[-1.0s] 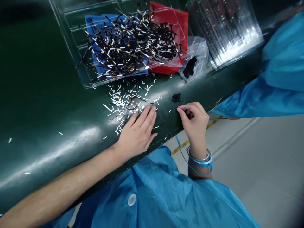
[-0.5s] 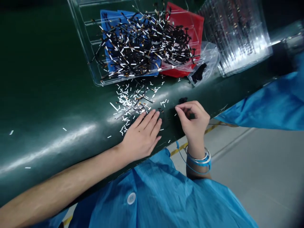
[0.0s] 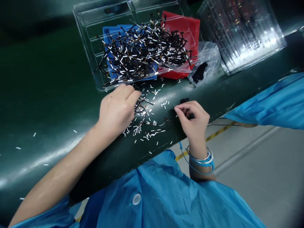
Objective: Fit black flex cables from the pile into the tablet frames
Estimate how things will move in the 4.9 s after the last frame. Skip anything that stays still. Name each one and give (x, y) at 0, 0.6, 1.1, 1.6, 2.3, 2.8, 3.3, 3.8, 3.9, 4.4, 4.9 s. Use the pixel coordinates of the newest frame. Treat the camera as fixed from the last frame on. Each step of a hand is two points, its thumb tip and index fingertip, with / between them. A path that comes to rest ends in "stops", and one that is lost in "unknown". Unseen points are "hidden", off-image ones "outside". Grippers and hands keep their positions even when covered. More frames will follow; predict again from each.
thin black flex cable: (162, 122) (162, 122) (162, 122) (166, 122) (168, 112) (168, 113) (167, 114) (167, 116) (162, 118) (160, 118) (128, 127)
left hand: (135, 97)/(138, 99) (143, 97)/(147, 99) (163, 99)/(165, 100) (161, 116)/(161, 120) (166, 133)/(169, 120) (166, 132)/(168, 118) (165, 132)/(167, 118) (150, 129)/(156, 124) (145, 128)/(152, 124) (143, 135)/(149, 132) (133, 140)/(135, 140)
right hand: (176, 107)/(175, 110) (177, 108)/(175, 111) (178, 108)/(176, 112) (180, 111)/(178, 114) (173, 109)/(170, 113) (174, 113)/(166, 111) (176, 115)/(168, 112) (175, 118)/(169, 116) (169, 120)/(166, 121) (170, 119)/(166, 122) (131, 130)/(120, 130)

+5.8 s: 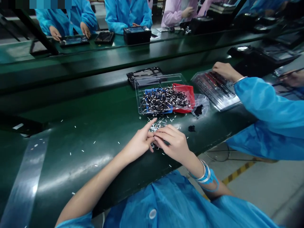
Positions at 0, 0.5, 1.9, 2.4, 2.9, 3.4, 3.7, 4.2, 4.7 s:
black tablet frame with silver panels: (145, 78) (145, 78) hidden (121, 160) (124, 157) stops
thin black flex cable: (154, 136) (159, 131) (161, 124) (140, 149) (110, 164) (111, 161) (110, 161) (113, 158) (113, 155)
left hand: (156, 138)/(158, 119) (154, 138)/(150, 112) unknown
right hand: (156, 136)/(152, 136) (165, 129)/(158, 125) (165, 123)/(161, 122) (140, 145)/(142, 145) (108, 159)/(111, 155) (109, 154)/(111, 154) (106, 155)/(113, 152) (113, 151)/(114, 150) (113, 150)/(113, 149)

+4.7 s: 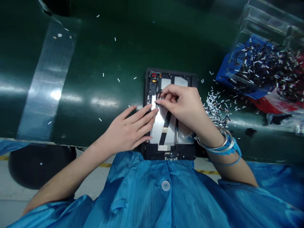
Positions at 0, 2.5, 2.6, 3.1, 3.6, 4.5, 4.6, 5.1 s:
thin black flex cable: hidden (239, 133) (235, 133) (228, 121) (247, 134) (260, 133) (270, 135) (270, 135)
left hand: (152, 137)/(157, 123) (182, 50)/(200, 14) (211, 89)/(229, 81) (221, 130)/(224, 127) (231, 144)/(234, 138) (241, 149)/(247, 143) (257, 143)/(260, 143) (280, 143)/(253, 143)
right hand: (158, 100)/(158, 99) (246, 138)/(237, 139) (242, 140)/(232, 140) (233, 121)/(233, 121) (248, 132)/(246, 132) (266, 134)/(262, 135) (268, 136)/(267, 137) (259, 142)/(267, 144)

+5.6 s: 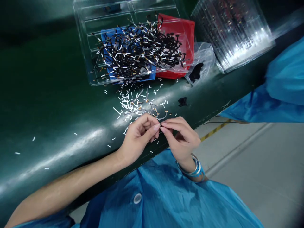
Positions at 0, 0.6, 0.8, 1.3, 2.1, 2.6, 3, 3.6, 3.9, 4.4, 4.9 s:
thin black flex cable: (163, 117) (165, 114) (165, 114) (164, 114) (164, 114) (156, 112) (153, 114) hidden hidden hidden hidden
left hand: (162, 125)/(159, 129) (165, 138)/(168, 122) (165, 138)/(168, 121) (165, 138)/(168, 122) (164, 137)/(167, 123) (148, 114)/(153, 111) (146, 115)/(147, 112) (147, 114)/(148, 108) (144, 117)/(151, 114) (160, 125)/(164, 115) (159, 106)/(159, 106)
right hand: (161, 128)/(160, 128) (169, 112)/(166, 113) (169, 112)/(165, 113) (171, 114)/(165, 112) (171, 117)/(164, 113) (160, 111)/(159, 114) (158, 112)/(158, 111) (163, 107)/(161, 111) (170, 110)/(166, 112) (187, 106)/(184, 109) (168, 106)/(166, 107)

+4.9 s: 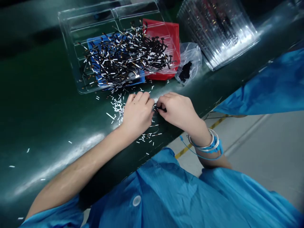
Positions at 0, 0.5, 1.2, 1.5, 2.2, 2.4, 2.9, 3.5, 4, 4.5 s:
left hand: (151, 108)/(151, 108) (155, 106)/(154, 111) (165, 127)/(168, 118) (167, 128)/(168, 117) (167, 129)/(168, 116) (167, 130)/(169, 115) (168, 131)/(169, 115) (168, 132)/(169, 115) (169, 133)/(169, 117) (162, 122)/(164, 115)
right hand: (161, 107)/(159, 109) (176, 103)/(175, 105) (177, 109)/(171, 109) (179, 108)/(174, 108) (178, 110)/(174, 113) (177, 113)/(174, 115) (171, 106)/(170, 108) (170, 106)/(167, 107) (175, 113)/(167, 110) (177, 103)/(174, 107)

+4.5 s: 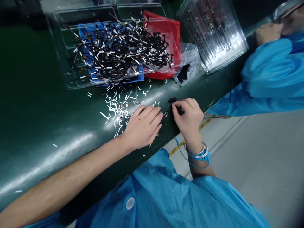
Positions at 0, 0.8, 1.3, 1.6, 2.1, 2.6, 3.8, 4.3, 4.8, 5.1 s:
thin black flex cable: (164, 115) (161, 111) (159, 110) (159, 110) (158, 110) (158, 111) (153, 113) (151, 115) (105, 137) (84, 146)
left hand: (161, 123)/(162, 116) (165, 116)/(158, 131) (157, 127)/(159, 116) (159, 129)/(160, 115) (160, 129)/(160, 115) (160, 130)/(159, 114) (142, 139)/(148, 128) (146, 132)/(148, 116) (102, 139)/(115, 142) (84, 152)/(101, 154)
right hand: (174, 104)/(172, 108) (163, 119)/(162, 120) (164, 108)/(159, 110) (163, 108)/(159, 109) (163, 113)/(158, 109) (163, 115)/(158, 108) (161, 115)/(161, 118) (184, 111)/(178, 115) (116, 129)/(105, 127) (86, 145)/(79, 147)

